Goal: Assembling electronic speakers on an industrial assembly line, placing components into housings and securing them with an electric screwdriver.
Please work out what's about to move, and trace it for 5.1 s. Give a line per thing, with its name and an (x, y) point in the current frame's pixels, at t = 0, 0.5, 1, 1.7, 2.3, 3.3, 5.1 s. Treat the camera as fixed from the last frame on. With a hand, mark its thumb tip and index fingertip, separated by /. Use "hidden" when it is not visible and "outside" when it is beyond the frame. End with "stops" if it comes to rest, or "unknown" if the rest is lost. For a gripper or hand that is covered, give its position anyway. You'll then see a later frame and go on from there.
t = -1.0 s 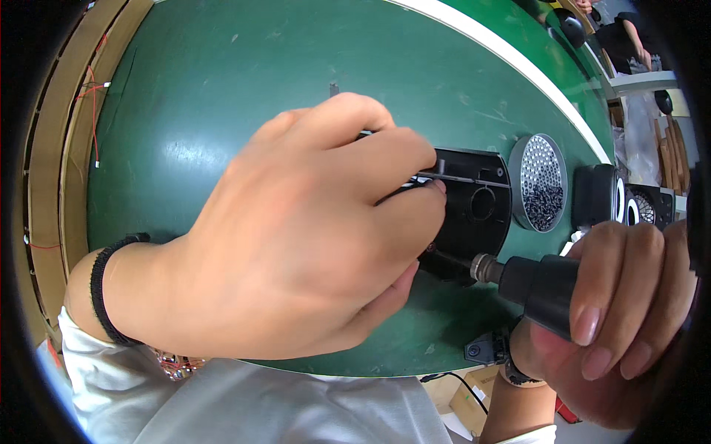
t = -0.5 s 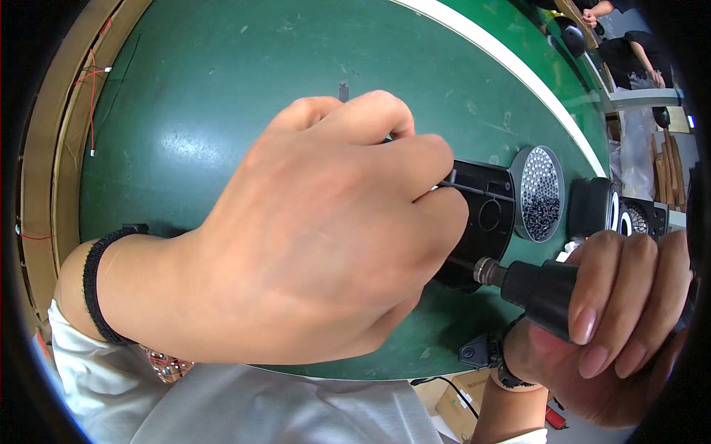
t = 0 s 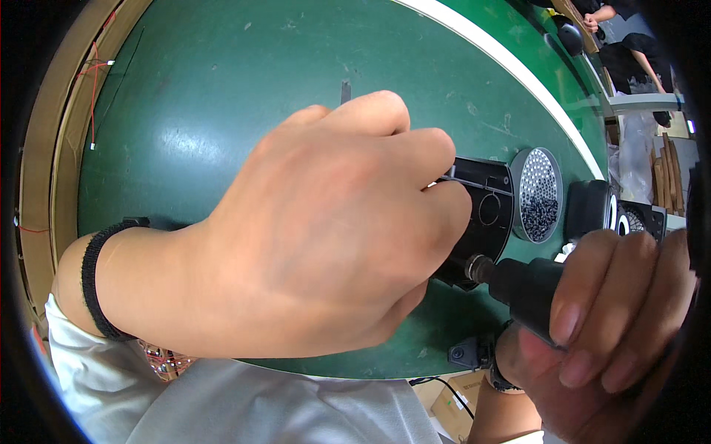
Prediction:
black electric screwdriver: (555, 302) (569, 292) (568, 296) (562, 304) (578, 294) (590, 332) (562, 319)
black speaker housing with driver: (475, 222) (472, 220) (474, 221) (484, 218) (468, 222) (479, 231) (484, 239)
left hand: (372, 253)/(425, 207) (400, 243)/(470, 204) (370, 241)/(423, 199) (379, 247)/(419, 205) (377, 243)/(434, 202) (393, 315)/(460, 251) (431, 250)/(438, 237)
right hand: (593, 317)/(620, 335) (680, 284)/(648, 329) (666, 323)/(648, 350) unknown

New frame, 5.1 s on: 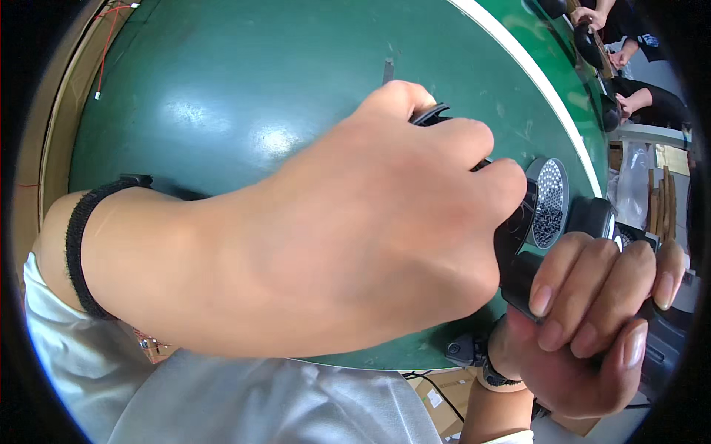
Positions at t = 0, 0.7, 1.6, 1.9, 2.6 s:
black electric screwdriver: (583, 311) (674, 266) hidden hidden hidden
black speaker housing with driver: (509, 231) (455, 210) (472, 14) outside outside
left hand: (454, 237)/(465, 224) (389, 251)/(454, 225) outside outside (386, 17)/outside
right hand: (639, 334)/(657, 280) (674, 252)/(681, 240) (468, 35)/(524, 44) outside outside

